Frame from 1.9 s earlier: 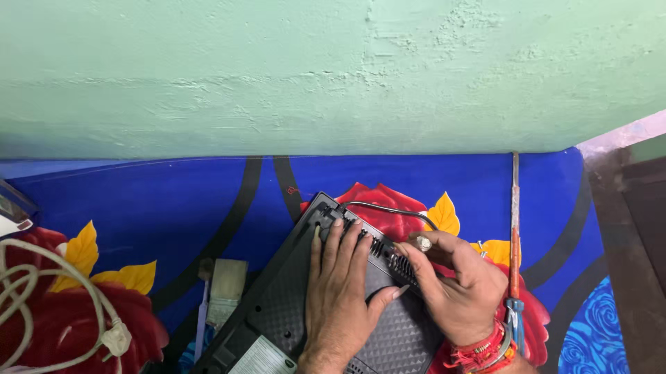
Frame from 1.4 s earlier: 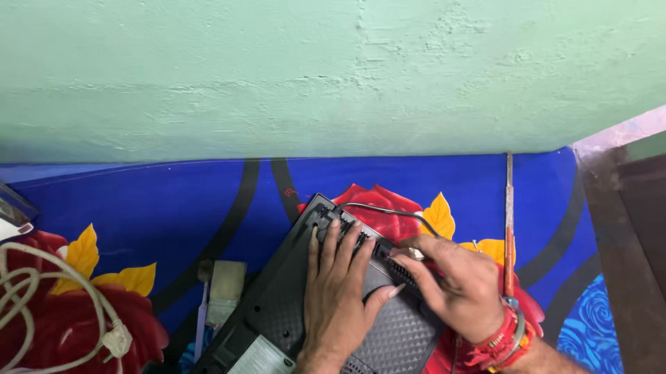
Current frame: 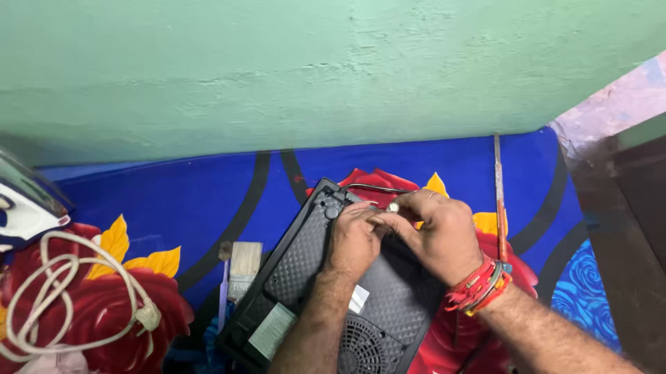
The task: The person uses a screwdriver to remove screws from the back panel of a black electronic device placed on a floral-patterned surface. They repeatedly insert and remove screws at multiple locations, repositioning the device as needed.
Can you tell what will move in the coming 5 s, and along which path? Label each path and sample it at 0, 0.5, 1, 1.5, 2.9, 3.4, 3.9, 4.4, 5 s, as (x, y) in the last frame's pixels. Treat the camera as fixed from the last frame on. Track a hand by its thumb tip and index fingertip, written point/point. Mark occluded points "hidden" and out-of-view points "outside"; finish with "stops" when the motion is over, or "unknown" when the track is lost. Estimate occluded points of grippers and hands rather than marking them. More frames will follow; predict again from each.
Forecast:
right hand: (383, 217)/(399, 201) (381, 223)/(395, 209) (387, 227)/(388, 206) (379, 209)/(400, 209) (383, 212)/(400, 193) (380, 220)/(392, 207) (381, 235)/(380, 220) (380, 227)/(391, 204) (381, 229)/(396, 223)

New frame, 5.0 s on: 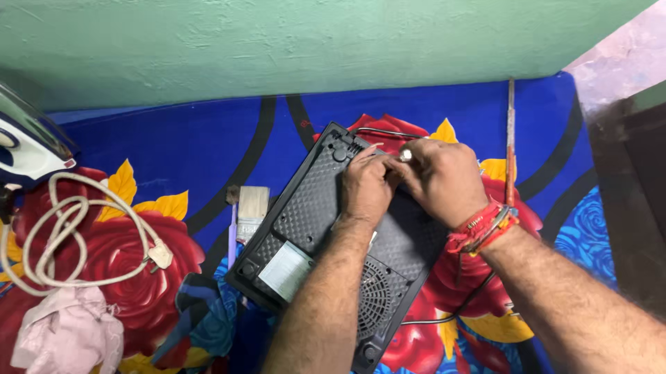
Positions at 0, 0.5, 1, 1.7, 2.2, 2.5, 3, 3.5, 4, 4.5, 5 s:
right hand: (391, 164)/(407, 159) (396, 162)/(404, 148) (402, 161)/(397, 141) (392, 171)/(401, 159) (406, 169)/(398, 153) (392, 165)/(412, 155) (385, 165)/(412, 167) (394, 177)/(402, 164) (404, 177)/(398, 170) (392, 152)/(417, 154) (395, 163)/(412, 159)

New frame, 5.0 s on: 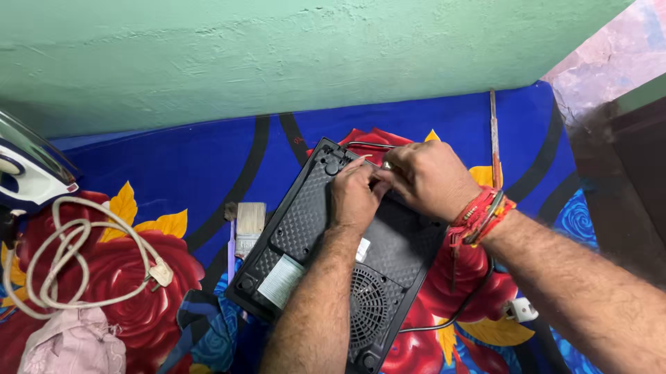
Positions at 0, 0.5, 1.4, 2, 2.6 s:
right hand: (380, 176)/(397, 172) (385, 186)/(382, 174) (373, 175)/(386, 168) (389, 176)/(389, 162) (384, 166)/(387, 144)

